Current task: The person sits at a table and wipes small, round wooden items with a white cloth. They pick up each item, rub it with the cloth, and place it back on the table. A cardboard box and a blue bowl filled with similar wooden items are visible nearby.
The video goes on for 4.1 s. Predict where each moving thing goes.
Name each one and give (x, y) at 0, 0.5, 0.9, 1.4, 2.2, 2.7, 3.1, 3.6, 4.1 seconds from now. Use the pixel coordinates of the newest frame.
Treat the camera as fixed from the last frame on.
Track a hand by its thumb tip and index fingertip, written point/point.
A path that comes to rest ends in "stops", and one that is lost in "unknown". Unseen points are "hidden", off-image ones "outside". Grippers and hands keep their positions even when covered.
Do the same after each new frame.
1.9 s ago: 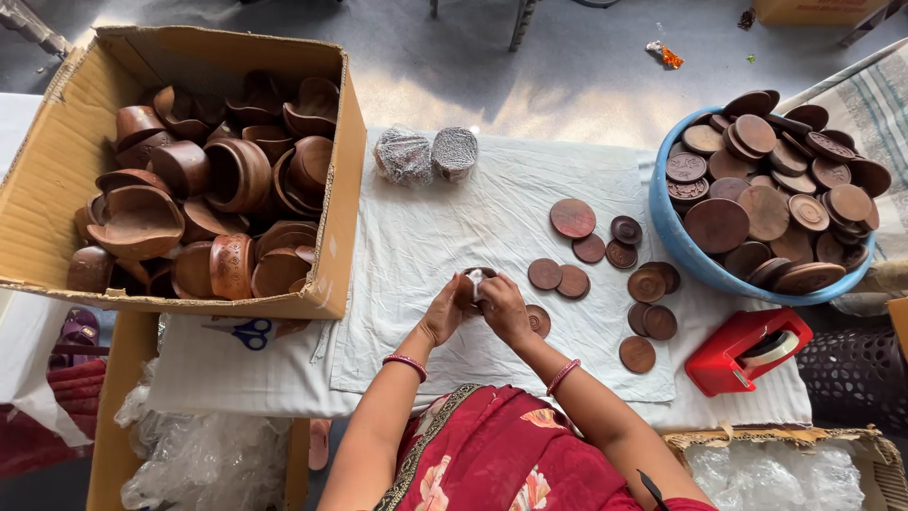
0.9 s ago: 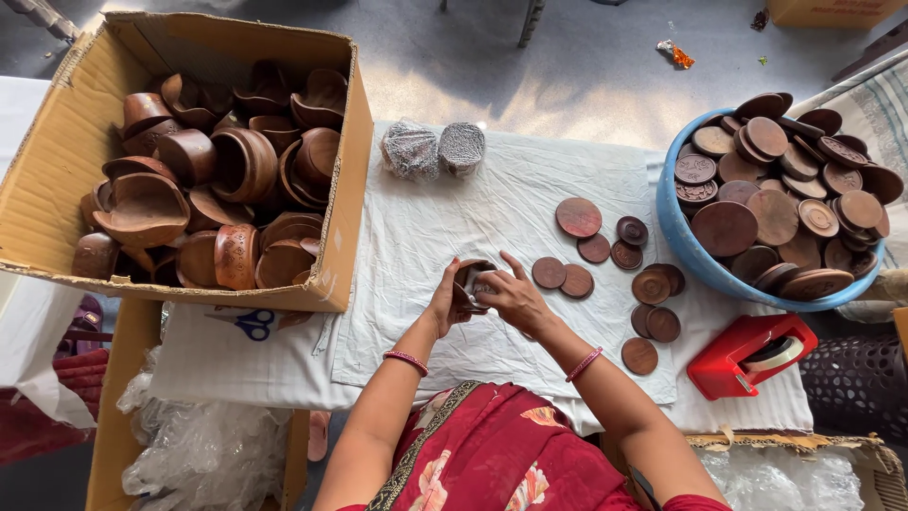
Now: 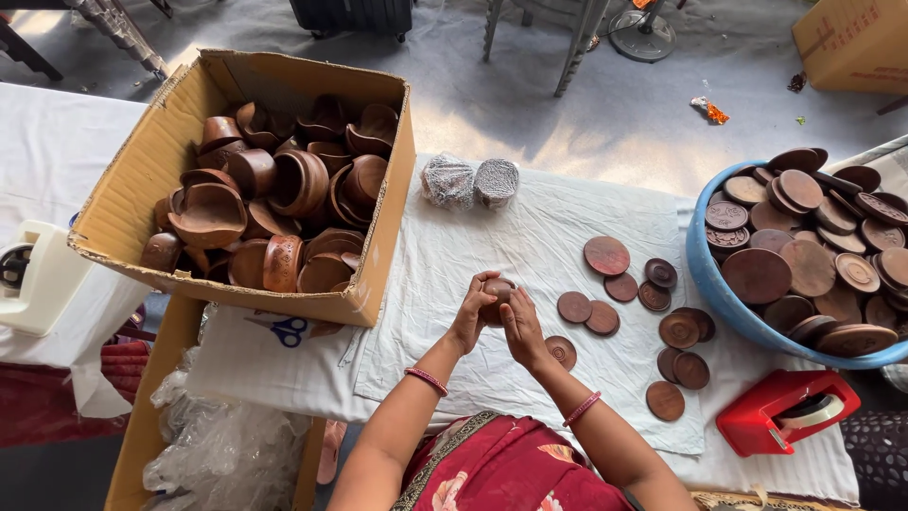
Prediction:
small dark wooden bowl: (495, 301) (493, 312) (500, 295) (491, 304) (498, 294) (489, 299) (484, 304) (498, 307) (517, 307)
small white wiping cloth: (513, 311) (517, 317) (486, 302) (495, 289) (502, 301) (496, 312) (541, 290) (499, 279) (516, 269)
left hand: (490, 296)/(497, 272) (487, 289)/(493, 274) (479, 274)/(502, 270) (480, 286)/(483, 265) (484, 275)/(497, 270) (476, 269)/(496, 270) (467, 274)/(480, 280) (479, 274)/(507, 280) (508, 279)/(521, 280)
right hand: (502, 306)/(494, 292) (549, 282)/(517, 296) (482, 318)/(492, 299) (505, 283)/(489, 285) (486, 319)/(502, 290) (478, 333)/(486, 308) (521, 291)/(530, 280) (498, 277)/(499, 274) (526, 266)/(518, 267)

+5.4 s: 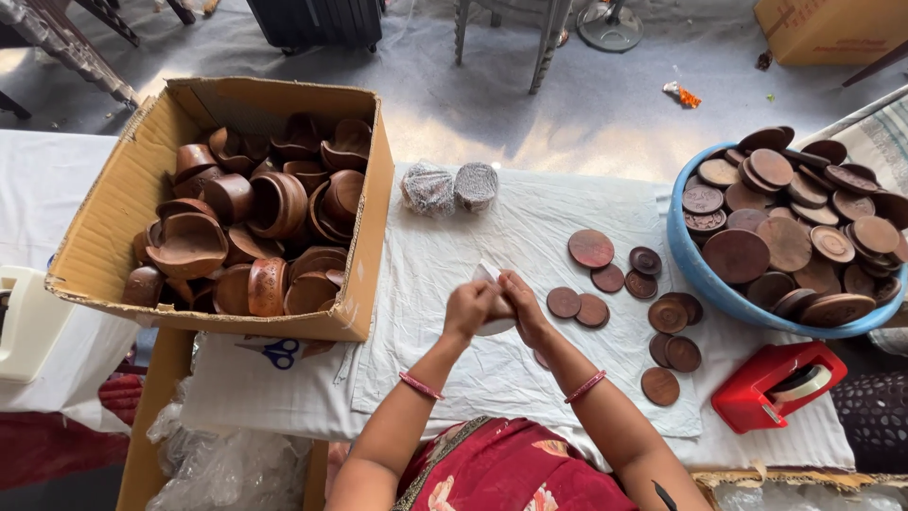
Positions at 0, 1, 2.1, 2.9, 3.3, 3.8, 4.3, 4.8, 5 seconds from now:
small dark wooden bowl: (495, 307) (495, 298) (496, 300) (485, 308) (482, 303) (484, 308) (476, 300) (473, 315) (478, 307)
small white wiping cloth: (491, 287) (507, 277) (494, 310) (486, 323) (500, 320) (500, 339) (495, 280) (463, 294) (486, 277)
left hand: (498, 283)/(496, 301) (486, 278)/(494, 273) (478, 278)/(503, 276) (459, 269)/(498, 285) (469, 274)/(483, 270) (458, 275)/(489, 275) (455, 285)/(474, 291) (447, 289)/(477, 287) (447, 292)/(482, 293)
right hand: (503, 277)/(492, 277) (504, 286)/(494, 283) (470, 331)/(487, 297) (476, 348)/(481, 324) (498, 297)/(491, 296) (478, 332)/(478, 310) (485, 292)/(497, 277) (467, 316)/(467, 285) (483, 285)/(494, 261)

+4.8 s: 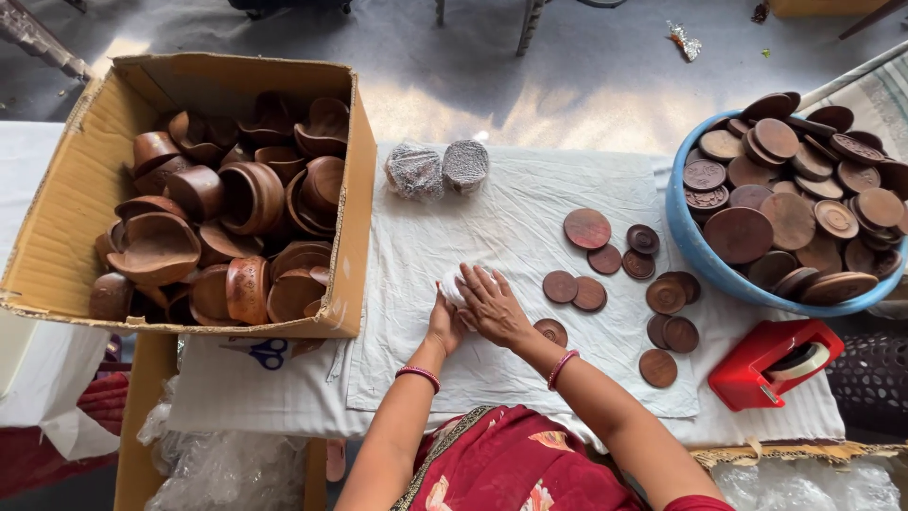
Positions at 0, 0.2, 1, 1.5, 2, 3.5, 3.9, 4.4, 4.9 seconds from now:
small dark wooden bowl: (465, 307) (470, 298) (464, 308) (461, 308) (471, 298) (484, 305) (486, 300) (481, 302) (493, 297)
small white wiping cloth: (454, 288) (478, 268) (453, 288) (449, 289) (480, 280) (498, 286) (498, 284) (482, 273) (501, 280)
left hand: (437, 282)/(468, 277) (437, 285)/(474, 283) (433, 283)/(470, 282) (430, 286)/(466, 281) (428, 285)/(472, 280) (507, 317)/(491, 294) (505, 314)/(492, 304) (501, 311)/(489, 305) (505, 329)/(492, 306)
right hand: (460, 311)/(458, 278) (475, 277)/(485, 250) (460, 307)/(456, 281) (455, 310)/(452, 283) (471, 304)/(480, 269) (493, 260)/(484, 282) (492, 265)/(500, 276) (479, 273)/(489, 265) (496, 269)/(509, 274)

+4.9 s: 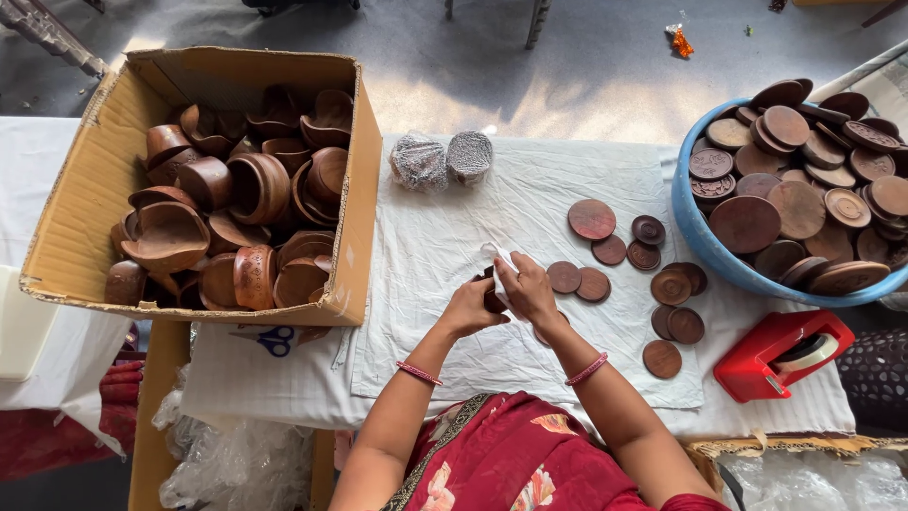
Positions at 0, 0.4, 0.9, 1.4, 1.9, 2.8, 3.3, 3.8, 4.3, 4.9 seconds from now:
small dark wooden bowl: (495, 291) (504, 291) (496, 283) (494, 297) (500, 294) (477, 297) (482, 299) (476, 297) (478, 299) (475, 312)
small white wiping cloth: (504, 274) (522, 288) (518, 283) (503, 277) (514, 284) (472, 267) (481, 267) (479, 268) (473, 266) (472, 288)
left hand: (507, 322)/(494, 299) (517, 320)/(512, 286) (512, 304)/(493, 278) (503, 305)/(494, 280) (503, 313)/(499, 289) (450, 265)/(486, 256) (462, 272)/(493, 270) (456, 281)/(483, 282) (457, 282)/(481, 282) (463, 284)/(480, 279)
right hand: (498, 262)/(512, 269) (511, 255)/(499, 271) (518, 245)/(502, 263) (497, 267)/(513, 273) (513, 252)/(501, 273) (470, 289)/(476, 254) (479, 281)/(486, 256) (474, 276)/(484, 245) (472, 277)/(477, 247) (468, 318)/(472, 275)

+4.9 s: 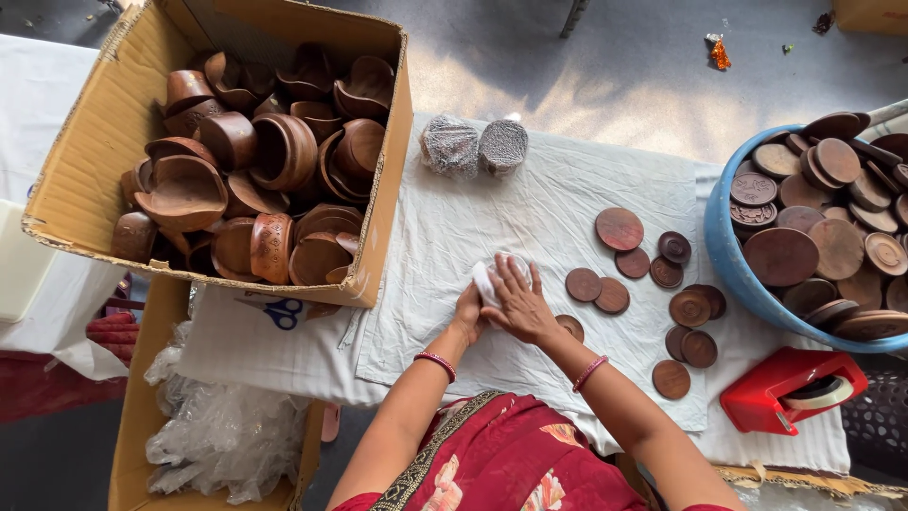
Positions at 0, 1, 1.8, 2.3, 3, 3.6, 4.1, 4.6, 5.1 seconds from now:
small white wiping cloth: (490, 280) (486, 275) (489, 276) (480, 280) (502, 258) (486, 274) (487, 278) (491, 278) (498, 272)
left hand: (478, 273)/(494, 269) (476, 274)/(491, 270) (472, 271)/(492, 269) (477, 276)/(493, 273) (469, 270)/(490, 272) (477, 276)/(493, 275) (476, 279)/(492, 275) (455, 268)/(495, 272) (453, 265)/(495, 271)
right hand: (482, 310)/(491, 266) (479, 306)/(485, 264) (484, 311)/(488, 265) (479, 308)/(475, 276) (496, 277)/(509, 245) (481, 298)/(478, 276) (485, 300)/(482, 276) (490, 301)/(486, 278) (500, 297)/(498, 269)

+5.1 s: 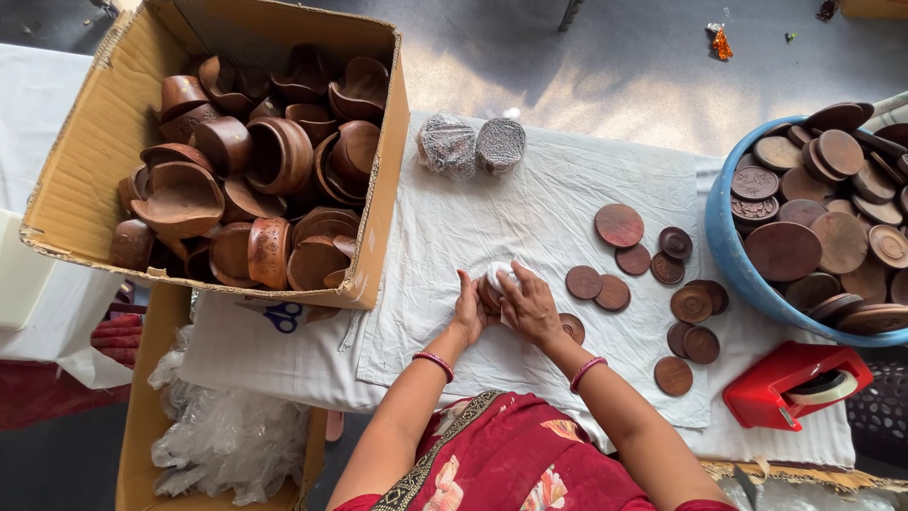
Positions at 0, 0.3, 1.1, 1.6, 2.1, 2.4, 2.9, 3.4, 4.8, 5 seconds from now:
small dark wooden bowl: (491, 297) (485, 304) (494, 296) (484, 305) (489, 303) (490, 300) (482, 303) (489, 299) (490, 271) (479, 277)
small white wiping cloth: (501, 275) (502, 264) (500, 265) (499, 265) (492, 277) (495, 272) (500, 265) (488, 276) (503, 288) (495, 295)
left hand: (456, 270)/(499, 274) (456, 272)/(493, 276) (453, 270)/(498, 274) (455, 273)/(490, 276) (456, 272)/(498, 275) (455, 275)/(496, 274) (454, 275)/(489, 280) (455, 272)/(496, 274) (485, 253)/(478, 242) (475, 250)/(477, 246)
right hand: (503, 300)/(501, 273) (475, 291)/(478, 282) (483, 267)/(486, 266) (474, 295)/(477, 284) (490, 304)/(483, 280) (475, 276)/(481, 275) (474, 297)/(475, 290) (490, 300)/(486, 276) (506, 260)/(512, 249) (481, 284)/(485, 283)

